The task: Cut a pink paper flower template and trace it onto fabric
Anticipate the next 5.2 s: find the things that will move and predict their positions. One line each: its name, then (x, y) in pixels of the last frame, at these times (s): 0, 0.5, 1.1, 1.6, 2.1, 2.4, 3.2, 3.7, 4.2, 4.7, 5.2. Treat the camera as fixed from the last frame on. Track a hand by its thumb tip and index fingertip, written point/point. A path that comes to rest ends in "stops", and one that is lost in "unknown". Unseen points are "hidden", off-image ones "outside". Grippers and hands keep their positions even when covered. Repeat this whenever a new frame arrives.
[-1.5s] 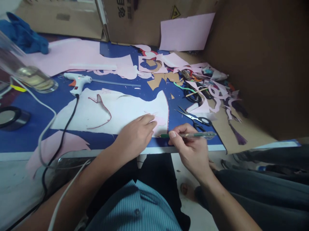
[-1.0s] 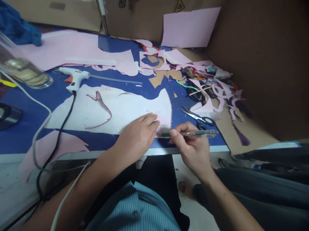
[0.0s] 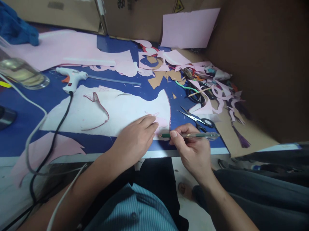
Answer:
clear pen with green grip: (189, 135) (189, 137) (189, 137) (190, 137) (190, 138) (191, 140) (186, 144) (185, 144) (187, 142) (190, 141) (191, 141)
right hand: (172, 130)/(174, 139) (171, 130)/(172, 136) (172, 131)/(173, 137) (172, 131)/(172, 137) (172, 132)/(172, 138) (172, 134)/(172, 139) (167, 138)/(169, 143) (167, 137)/(169, 143) (170, 136)/(171, 142) (172, 134)/(172, 139) (172, 134)/(173, 139)

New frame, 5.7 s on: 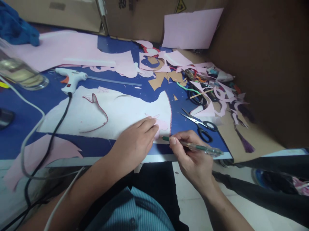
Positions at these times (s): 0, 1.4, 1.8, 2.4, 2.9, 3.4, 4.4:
clear pen with green grip: (190, 145) (185, 150) (186, 150) (192, 146) (191, 143) (190, 141) (194, 141)
right hand: (171, 138)/(172, 143) (167, 143)/(169, 148) (168, 142)/(170, 147) (172, 138)/(173, 143) (171, 136)/(171, 140) (171, 134)/(172, 138) (174, 133)/(175, 137)

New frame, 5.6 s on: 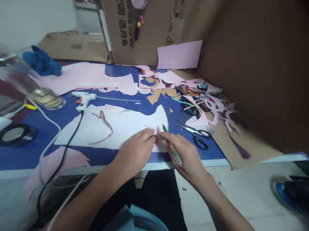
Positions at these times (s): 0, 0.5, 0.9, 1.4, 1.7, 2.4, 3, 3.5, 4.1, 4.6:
clear pen with green grip: (172, 148) (171, 148) (171, 148) (173, 149) (187, 162) (181, 158) (170, 156) (168, 154) stops
left hand: (152, 144)/(158, 139) (143, 139)/(160, 137) (140, 138)/(158, 139) (136, 139)/(156, 141) (135, 139)/(155, 141) (139, 140)/(155, 142) stops
right hand: (165, 143)/(157, 135) (165, 145)/(158, 136) (165, 145)/(158, 137) (165, 146)/(157, 139) (171, 151)/(165, 147) (160, 150)/(162, 151) (155, 149)/(155, 149) stops

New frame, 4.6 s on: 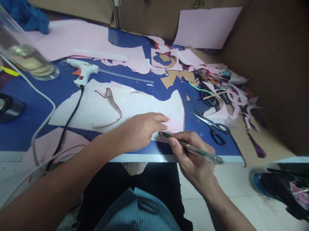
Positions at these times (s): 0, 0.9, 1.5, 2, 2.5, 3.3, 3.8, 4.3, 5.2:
clear pen with green grip: (191, 148) (198, 157) (197, 155) (197, 156) (196, 156) (202, 159) (199, 157) (202, 158) (206, 159)
left hand: (150, 129)/(168, 130) (150, 128)/(168, 131) (150, 129)/(168, 130) (150, 128)/(168, 129) (151, 128)/(168, 129) (161, 130)/(167, 130) stops
right hand: (171, 139)/(172, 140) (174, 145)/(175, 147) (173, 144)/(174, 146) (174, 145)/(176, 148) (175, 145)/(177, 148) (177, 146)/(179, 149) (176, 145)/(177, 148) (178, 146)/(180, 150) (181, 147)/(183, 150)

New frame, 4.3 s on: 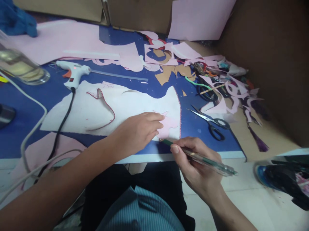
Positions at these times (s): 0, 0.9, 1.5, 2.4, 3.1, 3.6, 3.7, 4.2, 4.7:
clear pen with green grip: (197, 157) (202, 157) (201, 155) (201, 155) (184, 143) (178, 141) (177, 142) (174, 139) (174, 137)
right hand: (172, 145)/(175, 149) (176, 145)/(178, 149) (177, 144)/(178, 148) (178, 144)/(179, 147) (179, 140)/(168, 134) (175, 138)/(165, 135) (176, 137)/(165, 135) (173, 137)/(163, 135) (173, 137)/(162, 131)

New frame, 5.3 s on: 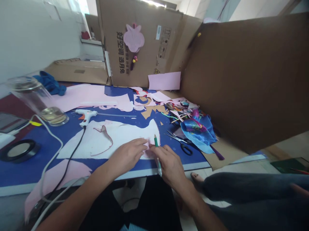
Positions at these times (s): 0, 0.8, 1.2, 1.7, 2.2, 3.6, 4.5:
clear pen with green grip: (158, 156) (163, 151) (160, 147) (167, 146) (167, 149) (165, 145) hidden
pink paper flower template: (149, 150) (149, 150) (146, 150) (146, 151) (149, 152) (155, 199) (159, 187)
left hand: (142, 150)/(149, 147) (132, 150)/(135, 144) (136, 150)/(137, 143) (135, 151)/(137, 144) (140, 150)/(144, 145) (139, 197)/(149, 200) (145, 181)/(154, 185)
right hand: (156, 155)/(149, 153) (153, 150)/(152, 146) (154, 147)/(152, 142) (160, 147)/(158, 144) (159, 147)/(158, 146) (162, 147)/(158, 142) unknown

